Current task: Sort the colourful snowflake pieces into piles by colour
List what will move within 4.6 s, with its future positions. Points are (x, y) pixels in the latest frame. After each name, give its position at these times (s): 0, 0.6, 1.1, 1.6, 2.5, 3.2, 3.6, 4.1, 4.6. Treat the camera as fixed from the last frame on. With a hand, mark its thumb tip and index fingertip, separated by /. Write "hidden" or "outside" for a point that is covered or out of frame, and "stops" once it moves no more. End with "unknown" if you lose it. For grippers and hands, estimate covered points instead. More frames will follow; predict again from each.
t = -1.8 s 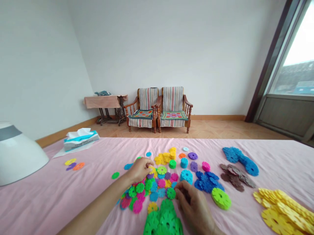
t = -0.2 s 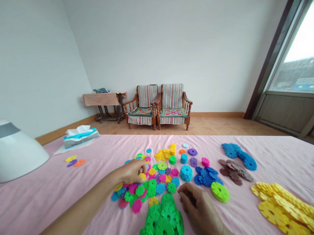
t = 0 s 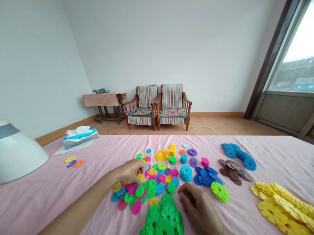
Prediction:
small yellow snowflake piece: hidden hidden hidden hidden hidden (163, 174) (163, 174) (163, 173) (158, 147)
left hand: (138, 181)/(141, 178) (139, 178)/(143, 177) (137, 182)/(147, 172) (137, 182)/(141, 174) (155, 168)/(155, 163) unknown

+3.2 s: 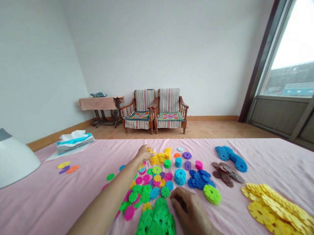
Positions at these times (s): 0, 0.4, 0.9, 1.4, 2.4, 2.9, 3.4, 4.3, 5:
small yellow snowflake piece: (158, 178) (158, 178) (157, 177) (154, 151) hidden hidden hidden hidden hidden
small yellow snowflake piece: hidden hidden hidden hidden (137, 168) (134, 159) (131, 152) (140, 153) hidden

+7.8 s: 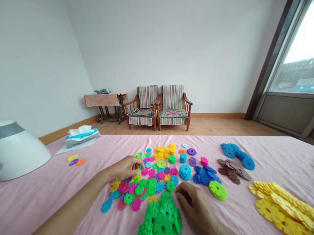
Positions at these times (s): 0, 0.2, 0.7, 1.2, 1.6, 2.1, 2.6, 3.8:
left hand: (138, 172)/(143, 172) (134, 180)/(144, 180) (130, 177)/(140, 176) (133, 177)/(137, 173) (158, 153)/(157, 150) (157, 154)/(157, 153) (148, 206)/(158, 202) (148, 151)/(149, 151)

